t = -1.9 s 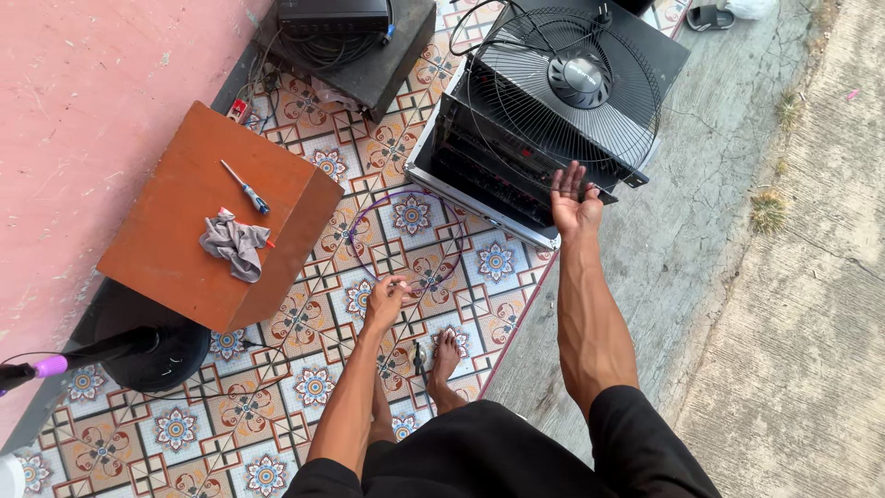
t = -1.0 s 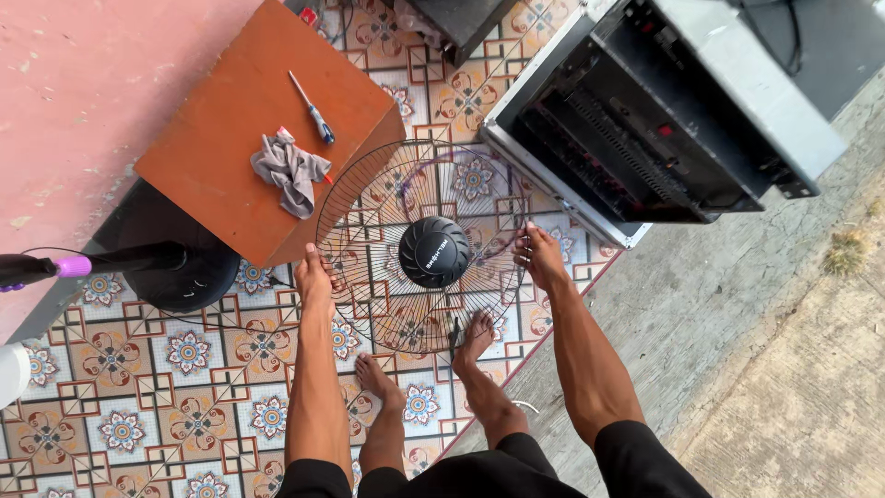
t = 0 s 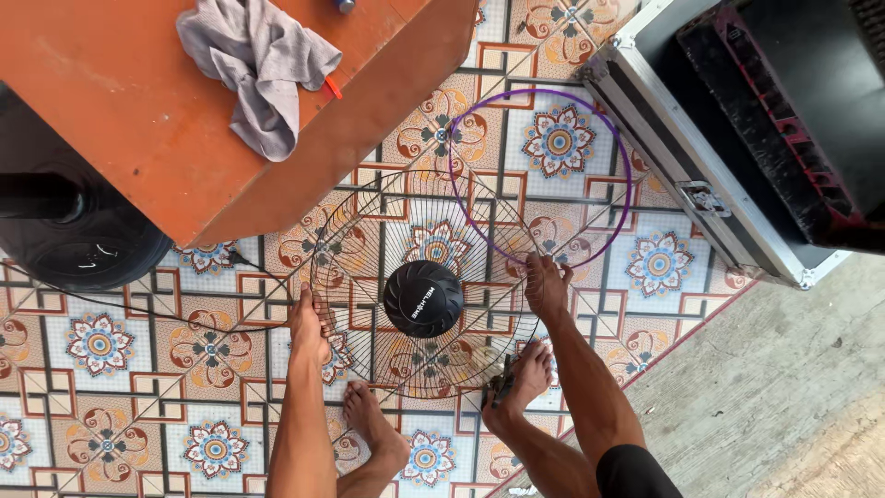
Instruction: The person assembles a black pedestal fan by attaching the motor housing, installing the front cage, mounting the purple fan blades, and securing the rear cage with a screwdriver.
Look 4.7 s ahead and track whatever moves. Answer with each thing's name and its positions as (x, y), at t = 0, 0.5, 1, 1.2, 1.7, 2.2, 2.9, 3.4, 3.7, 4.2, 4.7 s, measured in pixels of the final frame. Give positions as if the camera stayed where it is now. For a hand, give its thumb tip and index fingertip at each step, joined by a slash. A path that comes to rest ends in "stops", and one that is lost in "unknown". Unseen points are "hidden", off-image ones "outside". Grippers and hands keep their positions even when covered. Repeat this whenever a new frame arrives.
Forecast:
black wire fan grille with round hub: (422, 297) (408, 410) outside outside (45, 180) (245, 100) (302, 136) (39, 115) stops
purple plastic ring: (541, 180) (621, 297) outside outside (371, 461) (436, 245) outside hidden hidden hidden outside
left hand: (303, 283)/(315, 304) (230, 408)/(250, 439) outside outside outside (124, 238)/(146, 222) (192, 219)/(225, 231) unknown
right hand: (534, 267)/(531, 260) (697, 286)/(688, 307) outside outside (539, 271)/(489, 323) (415, 150)/(410, 139) (236, 172)/(273, 175) unknown

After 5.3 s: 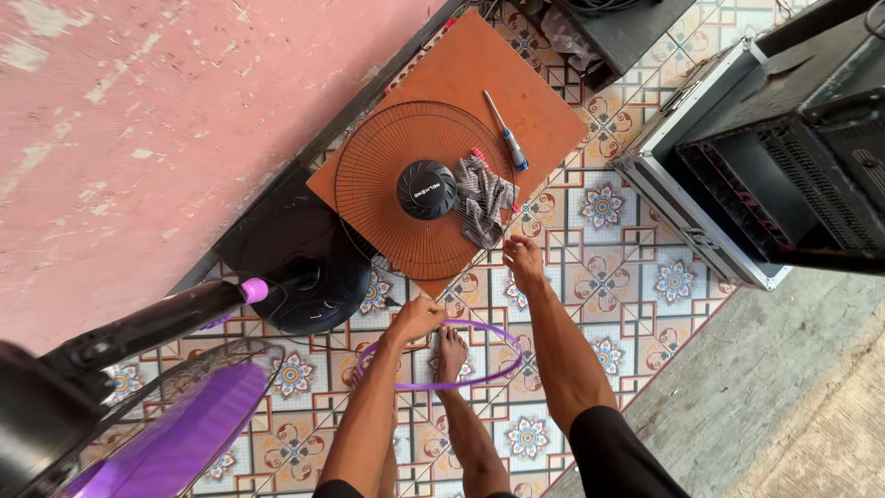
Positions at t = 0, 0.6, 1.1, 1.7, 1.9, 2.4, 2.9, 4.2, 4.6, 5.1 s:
purple plastic ring: (440, 356) (492, 342) (515, 325) (499, 296) (476, 299) (523, 315) (446, 341) (413, 467) (400, 413) outside
grey cloth rag: (484, 201) (482, 201) (483, 194) (549, 203) (566, 212) (593, 326) (555, 346) (623, 491) (549, 471) (445, 476)
left hand: (446, 315)/(440, 321) (466, 296)/(458, 286) (446, 294)/(451, 281) (443, 286)/(446, 277) (452, 289)/(460, 293) (496, 349)/(487, 358) (391, 413)/(391, 402) (215, 455)/(239, 436) (135, 443)/(200, 392) outside
right hand: (516, 240)/(509, 234) (496, 244)/(497, 244) (534, 223)/(526, 216) (592, 182)/(591, 171) (610, 203)/(609, 192) (503, 328)/(501, 323) (574, 321)/(563, 341) (669, 439)/(655, 460) (605, 428)/(606, 420) (475, 416)/(494, 426)

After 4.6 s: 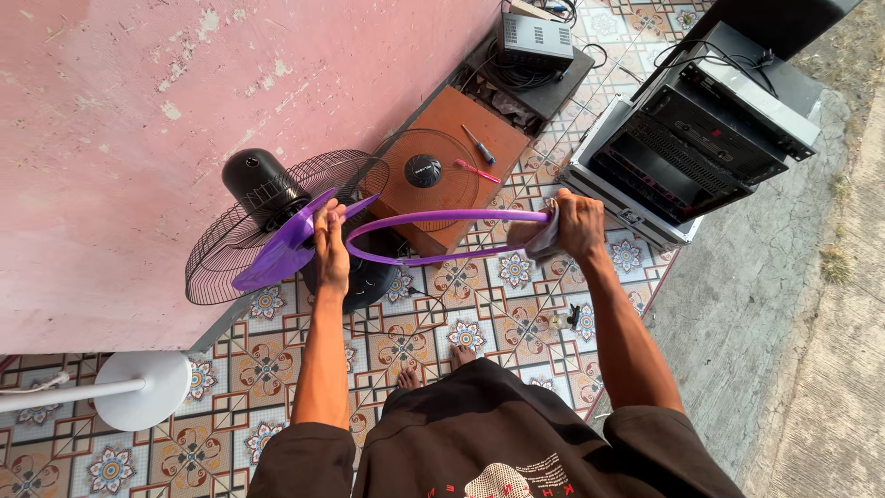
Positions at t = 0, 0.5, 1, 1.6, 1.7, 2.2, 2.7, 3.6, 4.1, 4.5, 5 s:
purple plastic ring: (449, 237) (435, 271) (467, 259) (452, 281) (451, 279) (413, 278) (410, 280) (451, 266) (381, 266) (309, 286) (303, 302)
grey cloth rag: (536, 235) (480, 261) (531, 248) (510, 243) (509, 244) (507, 198) (485, 175) (454, 194) stops
left hand: (328, 215)/(349, 208) (467, 231)/(454, 247) (383, 251)/(385, 254) (391, 243)/(375, 271) (386, 242)/(373, 271) (427, 256)/(408, 278) (425, 250)/(414, 257) (392, 271)/(380, 295) (378, 269)/(356, 254) (276, 301)/(261, 280) (297, 267)/(305, 264)
right hand: (556, 195)/(559, 205) (491, 210)/(503, 230) (544, 212)/(549, 230) (510, 209)/(519, 235) (512, 209)/(516, 234) (538, 167)/(534, 174) (495, 151)/(492, 156) (489, 193)/(496, 198) (404, 240)/(378, 230) (357, 232)/(334, 218) (341, 231)/(309, 212)

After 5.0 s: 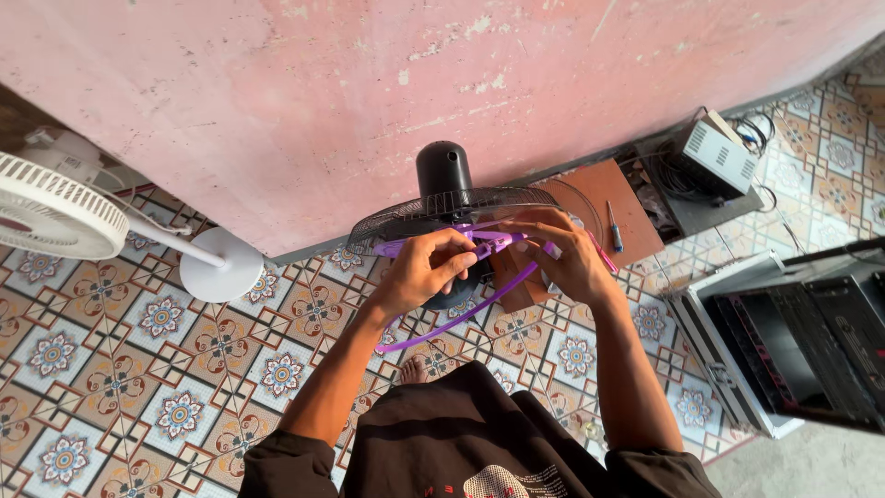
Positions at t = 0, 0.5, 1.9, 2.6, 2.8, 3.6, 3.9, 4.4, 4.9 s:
purple plastic ring: (460, 288) (553, 275) (558, 271) (571, 260) (579, 261) (565, 299) (509, 268) (488, 248) (488, 244)
blue-handled screwdriver: (614, 227) (614, 227) (614, 227) (620, 234) (645, 232) (617, 257) (600, 233) (579, 202) (571, 206)
left hand: (473, 259)/(474, 258) (570, 284)/(568, 282) (585, 250)/(581, 248) (587, 239)/(582, 237) (595, 238)/(589, 237) (548, 299)/(554, 281) (456, 283)/(459, 259) (395, 265)/(401, 240) (399, 267)/(411, 244)
right hand: (524, 250)/(509, 223) (590, 287)/(579, 282) (608, 256)/(604, 252) (620, 246)/(613, 251) (642, 247)/(633, 244) (616, 289)/(621, 278) (599, 263)/(604, 243) (581, 231)/(589, 208) (571, 235)/(577, 210)

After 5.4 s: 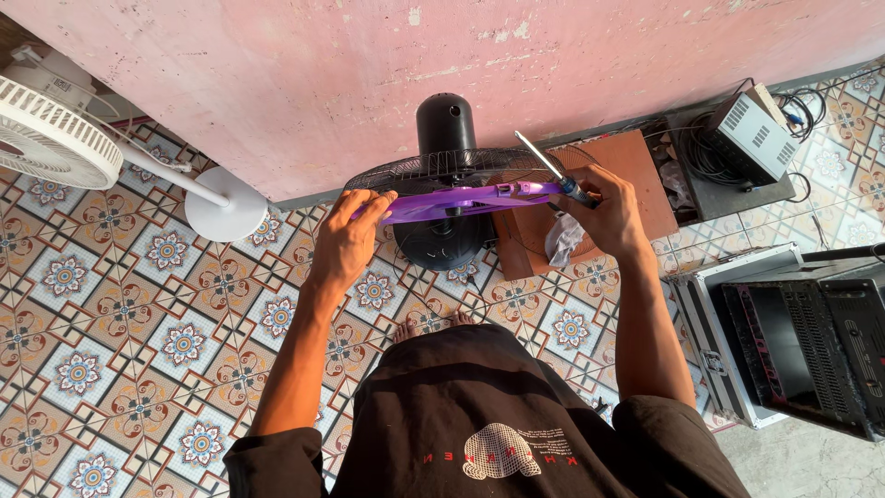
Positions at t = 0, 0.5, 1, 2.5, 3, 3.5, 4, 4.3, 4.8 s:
blue-handled screwdriver: (557, 172) (558, 169) (558, 165) (566, 147) (567, 145) (565, 162) (571, 155) stops
left hand: (380, 214)/(396, 193) (379, 212)/(394, 192) (377, 212)/(389, 190) (366, 201)/(361, 182) (373, 201)/(369, 186) (380, 220)/(376, 206) (386, 233)/(387, 217) stops
right hand: (554, 198)/(563, 178) (555, 197)/(562, 174) (554, 192)/(562, 167) (569, 171)/(572, 150) (565, 172)/(573, 157) stops

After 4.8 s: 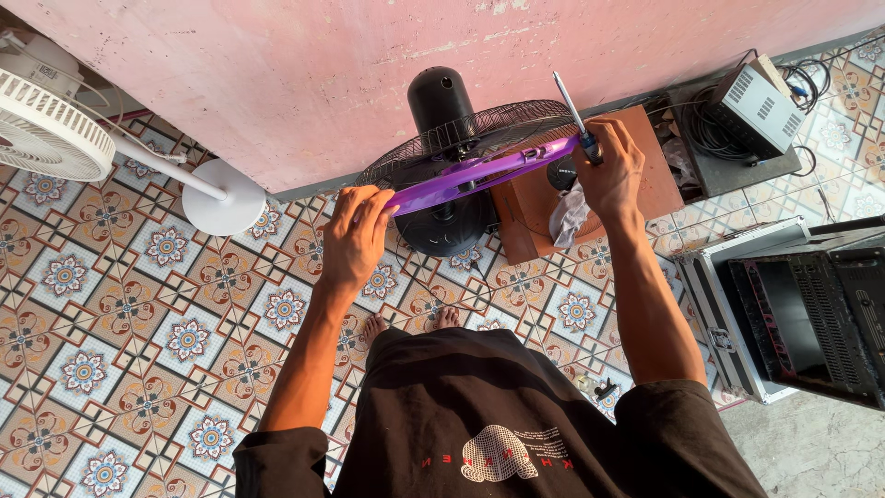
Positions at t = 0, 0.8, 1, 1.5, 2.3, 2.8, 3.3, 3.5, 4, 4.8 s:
blue-handled screwdriver: (578, 120) (571, 113) (575, 113) (587, 115) (583, 113) (587, 110) (588, 105) (588, 104) (587, 102) (589, 97)
left hand: (389, 206)/(389, 191) (372, 197)/(368, 179) (376, 199)/(373, 182) (400, 205)/(396, 192) (397, 206)/(394, 194) (396, 205)/(393, 192) (396, 205)/(392, 192) (395, 206)/(391, 192) (391, 202)/(387, 188) (393, 192)/(385, 174)
right hand: (576, 143)/(583, 126) (574, 134)/(580, 118) (575, 134)/(583, 118) (583, 132)/(591, 125) (581, 135)/(589, 126) (584, 132)/(594, 125) (585, 130)/(594, 120) (585, 126)/(594, 115) (584, 123)/(592, 114) (582, 119)/(587, 112)

